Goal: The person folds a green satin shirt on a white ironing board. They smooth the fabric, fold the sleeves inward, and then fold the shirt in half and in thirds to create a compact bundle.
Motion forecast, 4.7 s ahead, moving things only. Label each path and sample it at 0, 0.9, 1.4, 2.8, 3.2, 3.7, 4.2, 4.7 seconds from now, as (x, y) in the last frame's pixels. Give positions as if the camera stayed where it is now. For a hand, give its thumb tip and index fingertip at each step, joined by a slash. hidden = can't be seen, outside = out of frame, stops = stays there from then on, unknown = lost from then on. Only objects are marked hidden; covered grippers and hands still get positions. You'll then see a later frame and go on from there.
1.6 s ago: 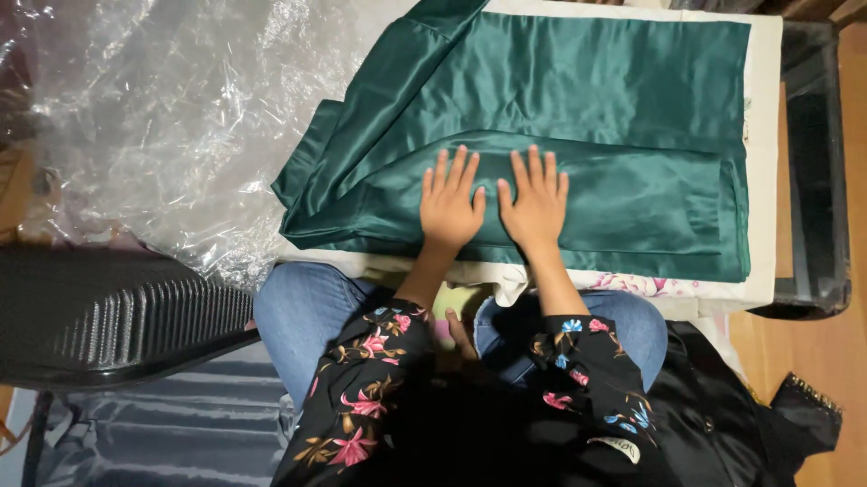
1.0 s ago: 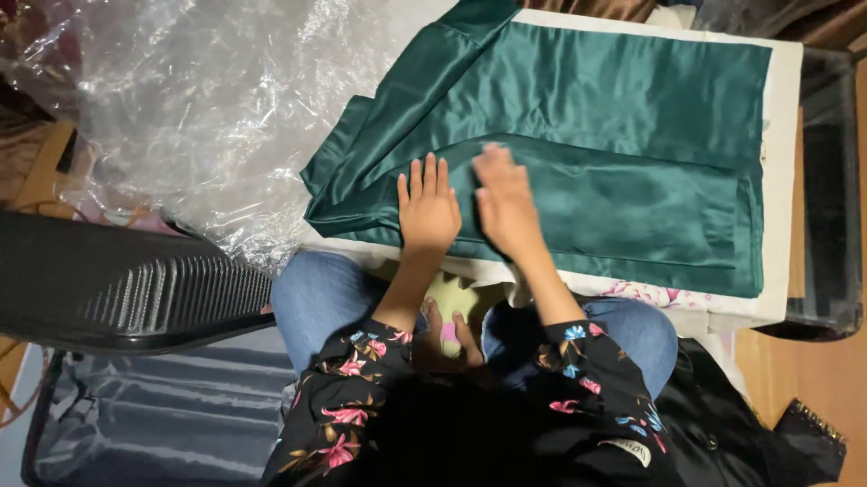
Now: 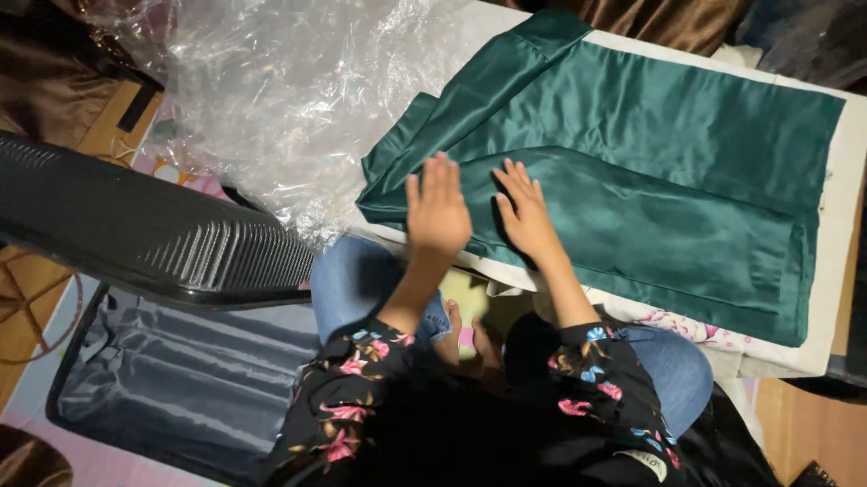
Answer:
left hand: (459, 192)/(454, 160) (489, 203)/(489, 169) (487, 203)/(487, 169) (446, 199)/(449, 168) (455, 191)/(444, 156) (478, 209)/(471, 178) (500, 210)/(488, 175) (545, 275)/(561, 250)
right hand: (500, 197)/(492, 169) (570, 166)/(584, 146) (505, 183)/(512, 151) (512, 181)/(516, 151) (515, 181)/(520, 151) (488, 201)/(486, 169) (586, 208)/(594, 180) (591, 233)/(608, 204)

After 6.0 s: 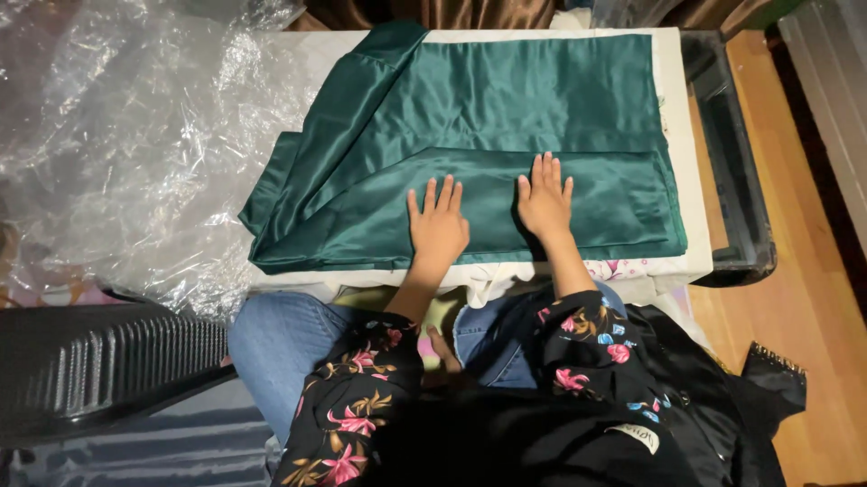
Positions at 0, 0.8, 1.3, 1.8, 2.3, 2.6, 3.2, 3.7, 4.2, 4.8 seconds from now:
left hand: (461, 212)/(460, 181) (491, 206)/(490, 171) (534, 206)/(538, 171) (556, 207)/(559, 171) (574, 209)/(578, 170) (527, 194)/(531, 162) (544, 216)/(544, 177) (462, 197)/(459, 166) (364, 161)/(356, 144) (283, 118)/(267, 107)
right hand: (521, 178)/(537, 158) (584, 178)/(589, 152) (546, 192)/(547, 160) (627, 175)/(648, 143) (615, 196)/(625, 165) (640, 199)/(652, 171) (598, 195)/(611, 169) (525, 178)/(534, 145) (419, 205)/(421, 171) (423, 205)/(426, 172)

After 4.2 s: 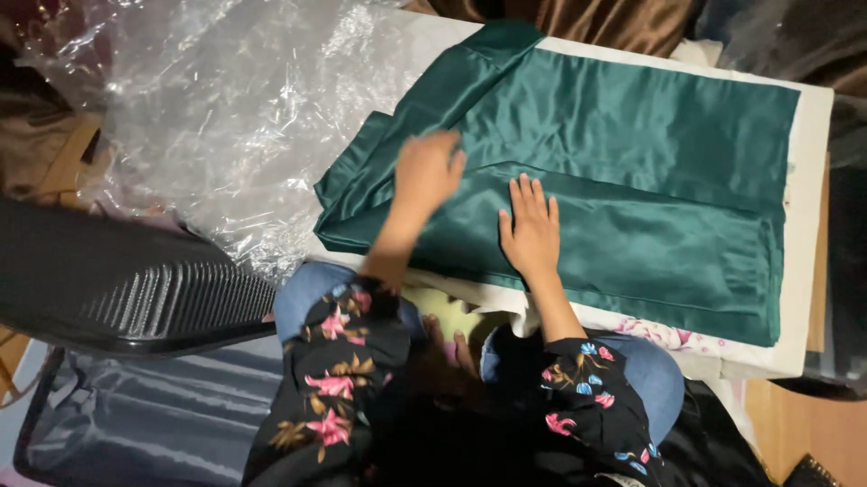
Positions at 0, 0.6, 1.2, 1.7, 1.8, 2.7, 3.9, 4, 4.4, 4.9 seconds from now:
left hand: (462, 157)/(458, 139) (394, 98)/(383, 84) (395, 110)/(360, 72) (443, 180)/(441, 150) (433, 172)/(437, 147) (417, 220)/(379, 186) (460, 195)/(452, 168) (451, 187)/(448, 160) (452, 182)/(446, 154) (520, 199)/(524, 169)
right hand: (502, 214)/(513, 180) (507, 215)/(519, 183) (513, 209)/(526, 182) (437, 173)/(442, 143) (433, 171)/(440, 144) (424, 176)/(412, 157) (447, 174)/(436, 151) (449, 185)/(448, 158) (539, 185)/(542, 160) (526, 191)/(530, 165)

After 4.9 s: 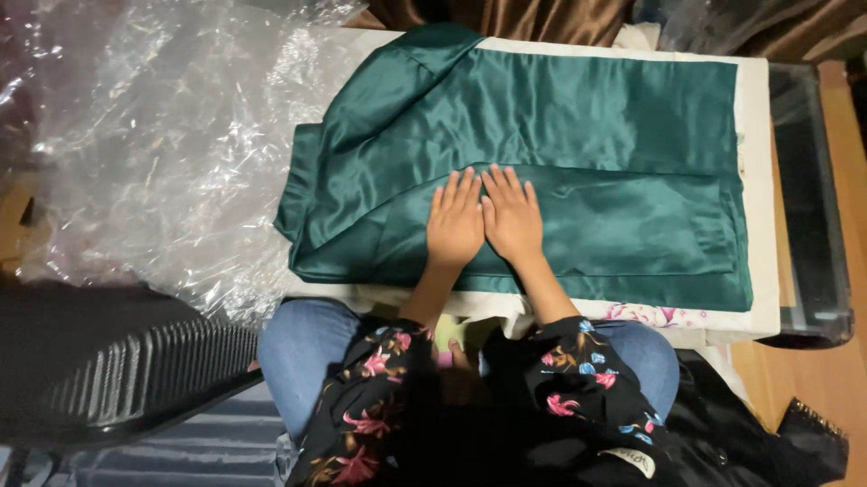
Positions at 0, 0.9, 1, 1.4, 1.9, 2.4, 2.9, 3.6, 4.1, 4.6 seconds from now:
left hand: (479, 207)/(478, 177) (537, 210)/(540, 179) (537, 208)/(541, 178) (544, 213)/(540, 183) (512, 220)/(504, 186) (414, 215)/(400, 187) (372, 199)/(345, 180) (382, 145)/(369, 122) (408, 94)/(381, 74) (408, 93)/(383, 78)
right hand: (484, 199)/(484, 172) (552, 210)/(554, 179) (573, 206)/(573, 177) (624, 195)/(641, 165) (585, 193)/(596, 170) (411, 209)/(399, 185) (413, 196)/(417, 172) (396, 184)/(401, 156) stops

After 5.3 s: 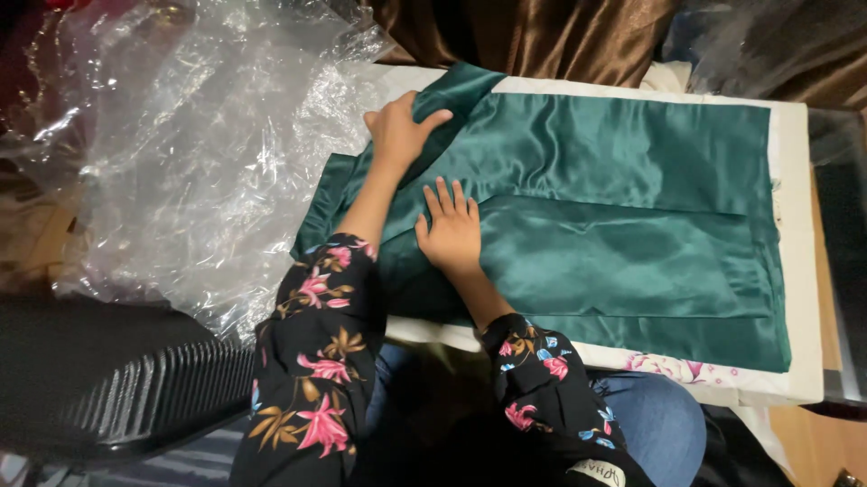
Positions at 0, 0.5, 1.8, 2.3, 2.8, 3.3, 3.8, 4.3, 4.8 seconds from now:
green satin shirt: (549, 216) (550, 220) (527, 242) (524, 239) stops
left hand: (452, 113)/(423, 102) (379, 148)/(369, 134) (443, 213)/(439, 167) (458, 199)/(478, 192) (501, 248)/(511, 241) (557, 237)/(570, 226) (561, 251)/(566, 220) (622, 232)/(631, 197) (624, 229)/(631, 196)
right hand: (420, 215)/(425, 186) (423, 216)/(428, 188) (558, 233)/(555, 229) (645, 211)/(640, 216) (622, 257)/(609, 249) (597, 226)/(596, 211) (634, 233)/(643, 207) (625, 211)/(632, 191) (735, 225)/(760, 213)

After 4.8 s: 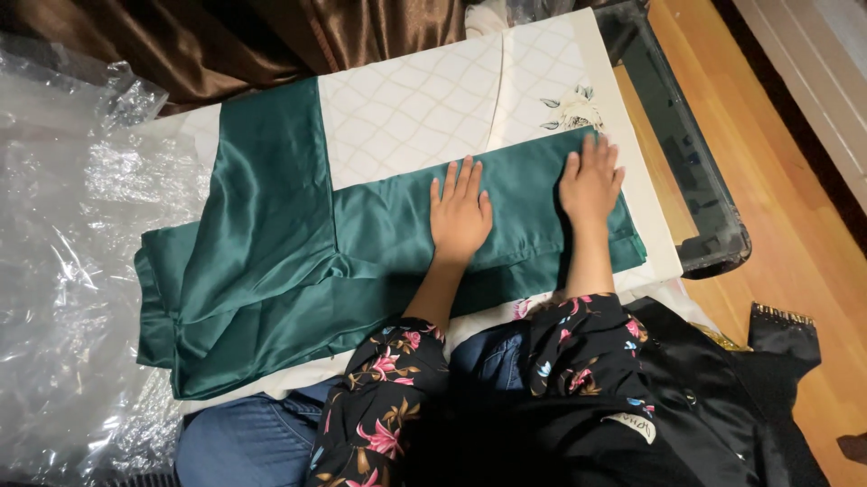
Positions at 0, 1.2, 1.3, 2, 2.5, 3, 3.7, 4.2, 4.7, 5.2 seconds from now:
left hand: (485, 194)/(479, 163) (495, 212)/(506, 188) (497, 212)/(507, 189) (475, 192)/(473, 165) (528, 209)/(527, 178) (533, 187)/(532, 161) (455, 193)/(442, 164) (449, 211)/(435, 180) (442, 219)/(431, 188) (435, 219)/(429, 191)
right hand: (571, 156)/(587, 137) (539, 201)/(544, 178) (554, 198)/(563, 177) (573, 185)/(584, 158) (531, 191)/(533, 167) (541, 163)/(541, 139) (553, 164)/(566, 134) (490, 191)/(483, 163) (439, 211)/(436, 183) (533, 195)/(525, 166)

